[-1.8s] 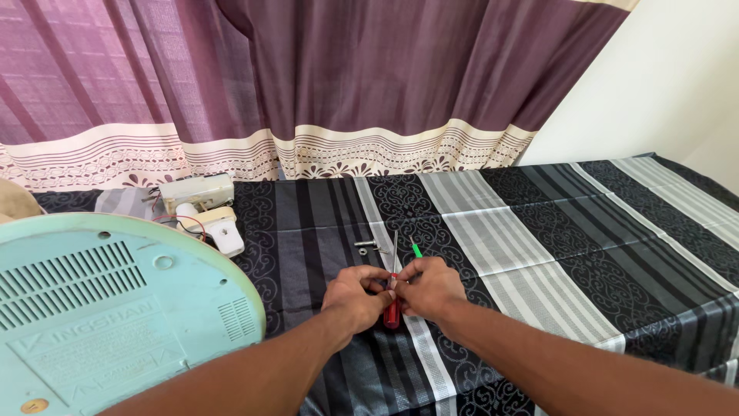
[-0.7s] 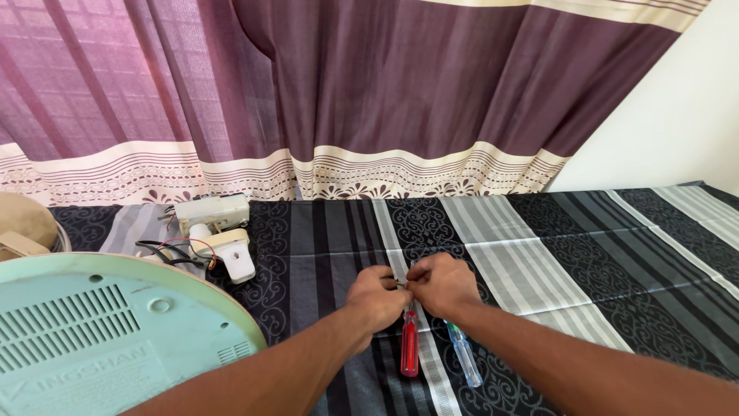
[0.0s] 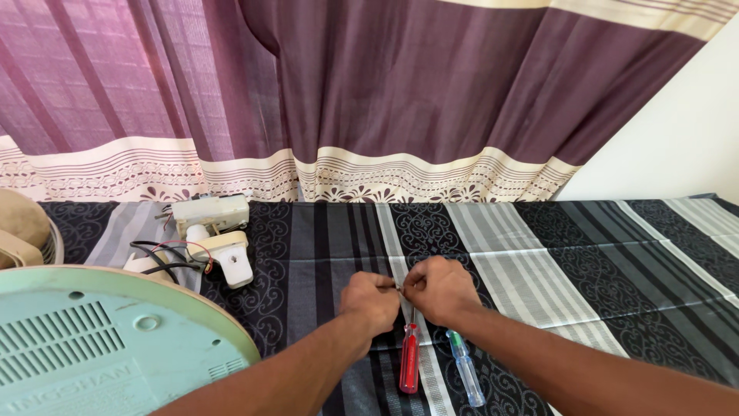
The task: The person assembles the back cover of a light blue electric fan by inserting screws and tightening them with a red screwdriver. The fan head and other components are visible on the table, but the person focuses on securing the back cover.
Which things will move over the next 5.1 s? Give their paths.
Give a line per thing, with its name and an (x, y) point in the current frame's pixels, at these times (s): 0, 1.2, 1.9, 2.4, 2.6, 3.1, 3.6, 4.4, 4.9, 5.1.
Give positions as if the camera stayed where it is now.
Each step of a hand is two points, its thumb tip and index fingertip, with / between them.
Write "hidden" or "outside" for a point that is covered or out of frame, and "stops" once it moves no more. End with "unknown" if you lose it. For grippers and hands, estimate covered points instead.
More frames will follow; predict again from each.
small metal screw: (401, 290) (403, 283) (366, 332) outside outside outside outside outside outside outside
left hand: (394, 290)/(394, 283) (396, 274)/(405, 289) (357, 323)/(372, 337) outside outside outside outside outside outside outside
right hand: (406, 292)/(408, 289) (407, 293)/(410, 284) (370, 356)/(374, 341) outside outside outside outside outside outside outside

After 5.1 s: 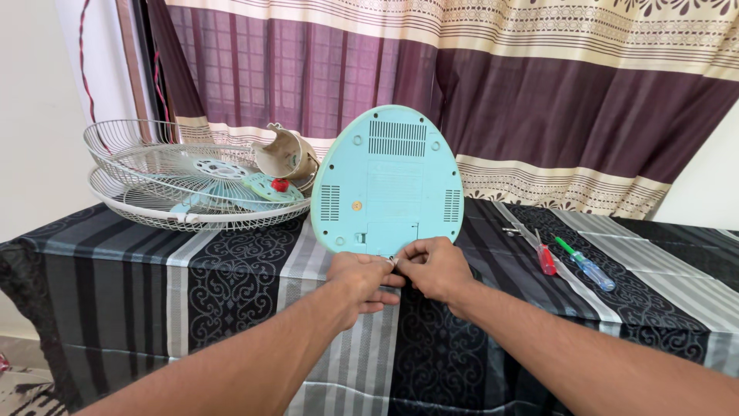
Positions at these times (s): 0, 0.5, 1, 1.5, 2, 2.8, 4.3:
left hand: (389, 263)/(391, 268) (390, 263)/(391, 265) (338, 238)/(301, 230) (359, 243)/(336, 221) (359, 247)/(334, 224) (371, 224)/(374, 243) (537, 215)/(540, 241)
right hand: (398, 262)/(399, 265) (398, 261)/(399, 265) (393, 261)/(403, 268) (395, 261)/(404, 265) (394, 265)/(404, 275) (409, 235)/(409, 245) (597, 254)/(593, 258)

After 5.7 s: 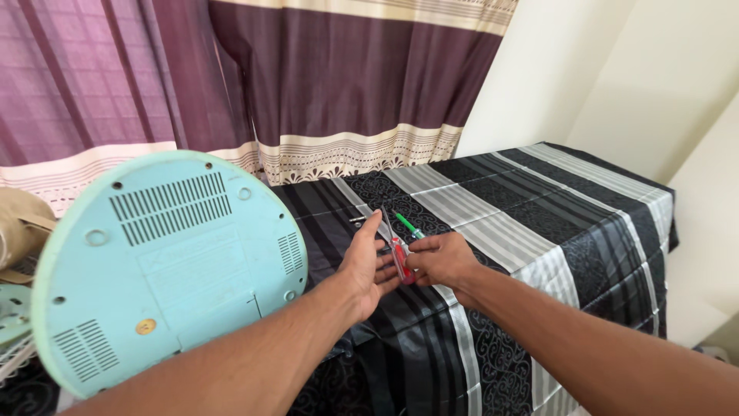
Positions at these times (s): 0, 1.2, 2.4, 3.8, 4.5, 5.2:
red-handled screwdriver: (398, 250) (300, 396) outside outside (273, 408) outside
left hand: (376, 215)/(385, 243) (296, 377)/(311, 381) outside (273, 405)/outside (270, 392)/outside (256, 399)/outside
right hand: (406, 261)/(409, 253) outside/(315, 392) outside outside outside/(291, 397) outside

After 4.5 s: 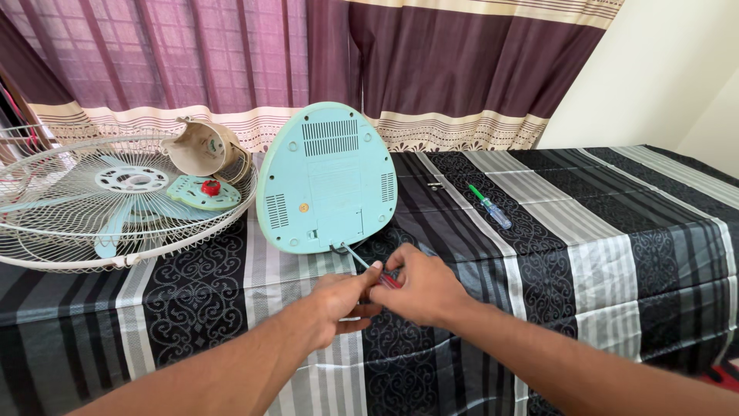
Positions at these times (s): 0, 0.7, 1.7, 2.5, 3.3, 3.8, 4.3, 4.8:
left hand: (380, 265)/(380, 294) (371, 267)/(378, 284) (367, 260)/(377, 279) stops
right hand: (376, 293)/(395, 268) (389, 281)/(367, 301) (383, 283)/(380, 309) (391, 307)/(407, 283) (389, 288)/(377, 305) (382, 306)/(403, 280) (378, 284)/(383, 299) (391, 273)/(373, 296)

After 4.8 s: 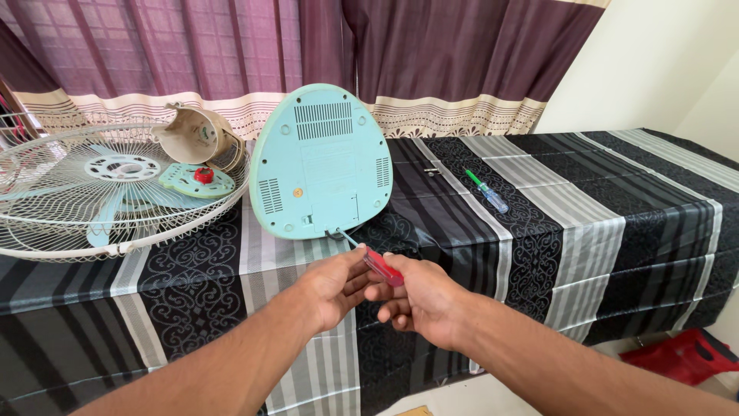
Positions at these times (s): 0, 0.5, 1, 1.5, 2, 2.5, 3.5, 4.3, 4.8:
right hand: (387, 255)/(369, 278) (378, 288)/(392, 258) (383, 268)/(387, 286) (385, 259)/(376, 282) (382, 287)/(401, 262) (378, 271)/(393, 292) (379, 291)/(397, 261) (374, 273)/(375, 304) (383, 259)/(379, 291)

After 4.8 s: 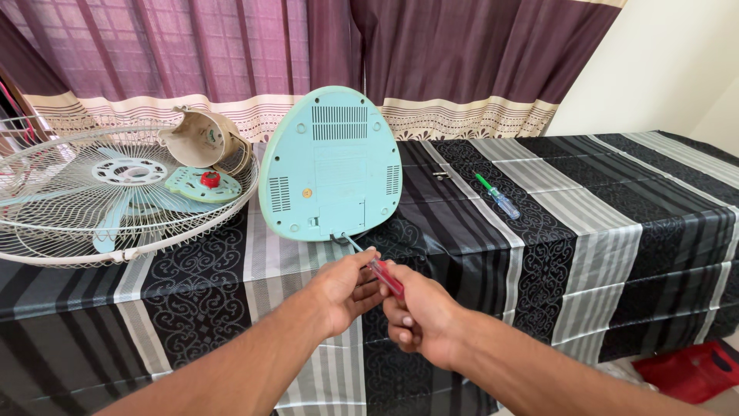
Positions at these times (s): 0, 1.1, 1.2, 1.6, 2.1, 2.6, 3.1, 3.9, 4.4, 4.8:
right hand: (393, 263)/(390, 295) (384, 286)/(403, 274) (384, 283)/(403, 278) (383, 272)/(398, 272) (395, 264)/(394, 293) (395, 261)/(392, 304) (381, 288)/(403, 282) (396, 290)/(381, 309) (374, 282)/(389, 290) (378, 277)/(385, 291)

